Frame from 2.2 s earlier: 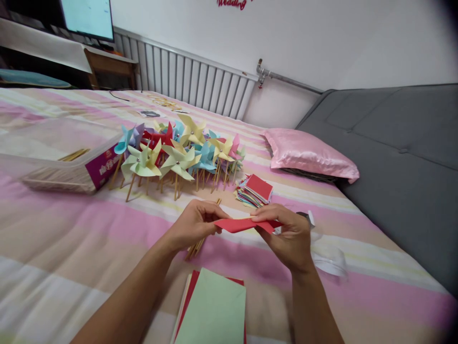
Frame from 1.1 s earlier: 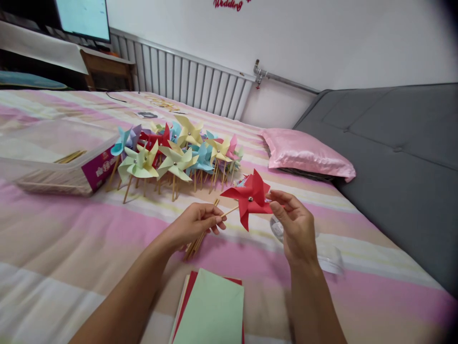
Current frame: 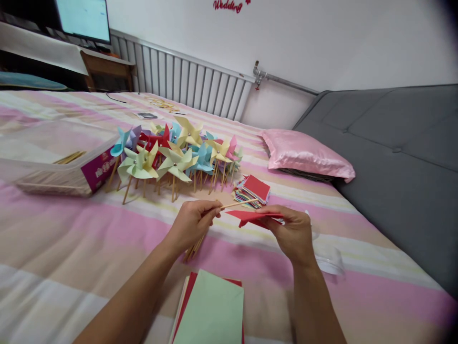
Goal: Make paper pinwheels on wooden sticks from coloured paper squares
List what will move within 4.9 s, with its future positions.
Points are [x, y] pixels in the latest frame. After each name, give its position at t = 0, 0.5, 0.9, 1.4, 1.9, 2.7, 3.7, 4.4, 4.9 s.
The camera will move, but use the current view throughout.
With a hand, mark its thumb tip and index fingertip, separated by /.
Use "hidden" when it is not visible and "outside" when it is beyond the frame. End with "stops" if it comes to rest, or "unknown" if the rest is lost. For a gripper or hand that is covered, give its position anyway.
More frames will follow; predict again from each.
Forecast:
red paper pinwheel on a wooden stick: [252, 217] [253, 215] [253, 216] [255, 214] [254, 215] [254, 216] [250, 195] [248, 184] [254, 194]
left hand: [220, 211]/[225, 214] [224, 213]/[228, 218] [223, 215]/[229, 221] [225, 215]/[230, 219] [224, 214]/[230, 219] [222, 215]/[228, 216] [225, 214]/[230, 215] [231, 210]/[232, 209] [233, 216]/[234, 217]
right hand: [260, 217]/[258, 212] [260, 214]/[261, 211] [260, 216]/[261, 212] [260, 215]/[262, 212] [259, 217]/[262, 214] [260, 215]/[268, 213] [278, 202]/[272, 201] [261, 203]/[260, 199] [286, 199]/[280, 194]

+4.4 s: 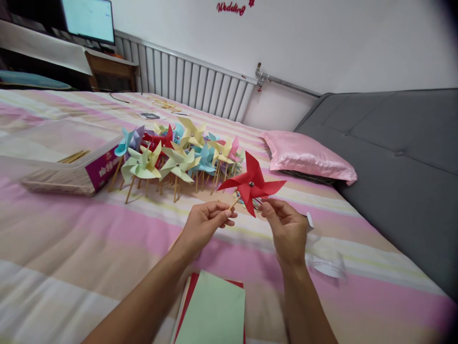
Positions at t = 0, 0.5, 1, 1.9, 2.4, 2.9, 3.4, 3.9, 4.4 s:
red paper pinwheel on a wooden stick: [251, 185] [257, 195] [261, 205] [262, 206] [262, 204] [251, 193] [227, 171] [207, 171] [215, 163]
left hand: [234, 211]/[235, 210] [235, 217]/[237, 218] [236, 222]/[239, 224] [235, 222]/[239, 229] [236, 222]/[238, 232] [231, 213]/[234, 216] [218, 199]/[215, 199] [199, 195]/[199, 193] [207, 186]/[206, 186]
right hand: [264, 205]/[263, 200] [289, 201]/[283, 196] [271, 206]/[273, 200] [265, 208]/[266, 207] [265, 207]/[264, 203] [268, 206]/[267, 205] [262, 207]/[261, 205] [234, 222]/[232, 224] [234, 225]/[231, 226]

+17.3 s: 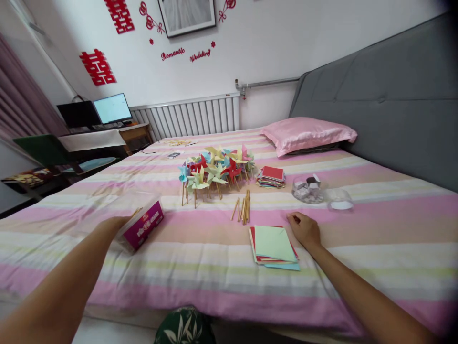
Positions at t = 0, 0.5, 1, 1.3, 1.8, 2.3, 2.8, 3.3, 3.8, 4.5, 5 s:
large bundle of wooden sticks: hidden [137, 207] [110, 186] [83, 177] [132, 160] [143, 145] [221, 215] [225, 216] [226, 221] stops
single wooden stick: hidden hidden hidden hidden hidden [202, 285] [202, 285] [202, 285] [203, 280] [214, 215] hidden
left hand: [144, 210]/[130, 217] [137, 215]/[129, 214] [126, 191]/[120, 192] [109, 180]/[101, 180] [152, 164]/[148, 169] [169, 146]/[166, 157] [223, 223]/[217, 220] [231, 222]/[213, 223] [210, 275]/[200, 293] [211, 216]/[206, 222] [223, 213]/[213, 214]

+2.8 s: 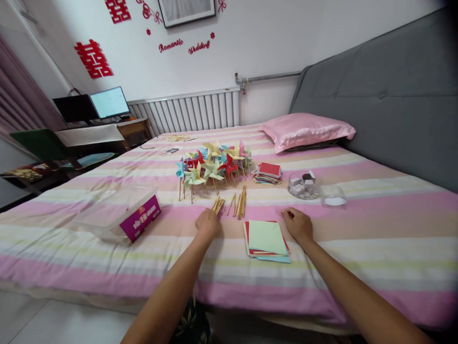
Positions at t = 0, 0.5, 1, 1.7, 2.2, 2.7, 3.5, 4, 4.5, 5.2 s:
small bunch of wooden sticks: [241, 203] [241, 203] [241, 203] [241, 203] [241, 203] [241, 203] [247, 193] [230, 168] [196, 181] [215, 207]
single wooden stick: [194, 274] [194, 274] [196, 270] [208, 209] hidden hidden hidden hidden hidden hidden
left hand: [218, 217]/[212, 214] [225, 216]/[208, 217] [204, 266]/[194, 283] [206, 210]/[201, 216] [218, 208]/[208, 209] [252, 204]/[240, 200] [249, 200]/[243, 197] [232, 176]/[232, 178] [201, 193]/[200, 197] [229, 212]/[212, 214]

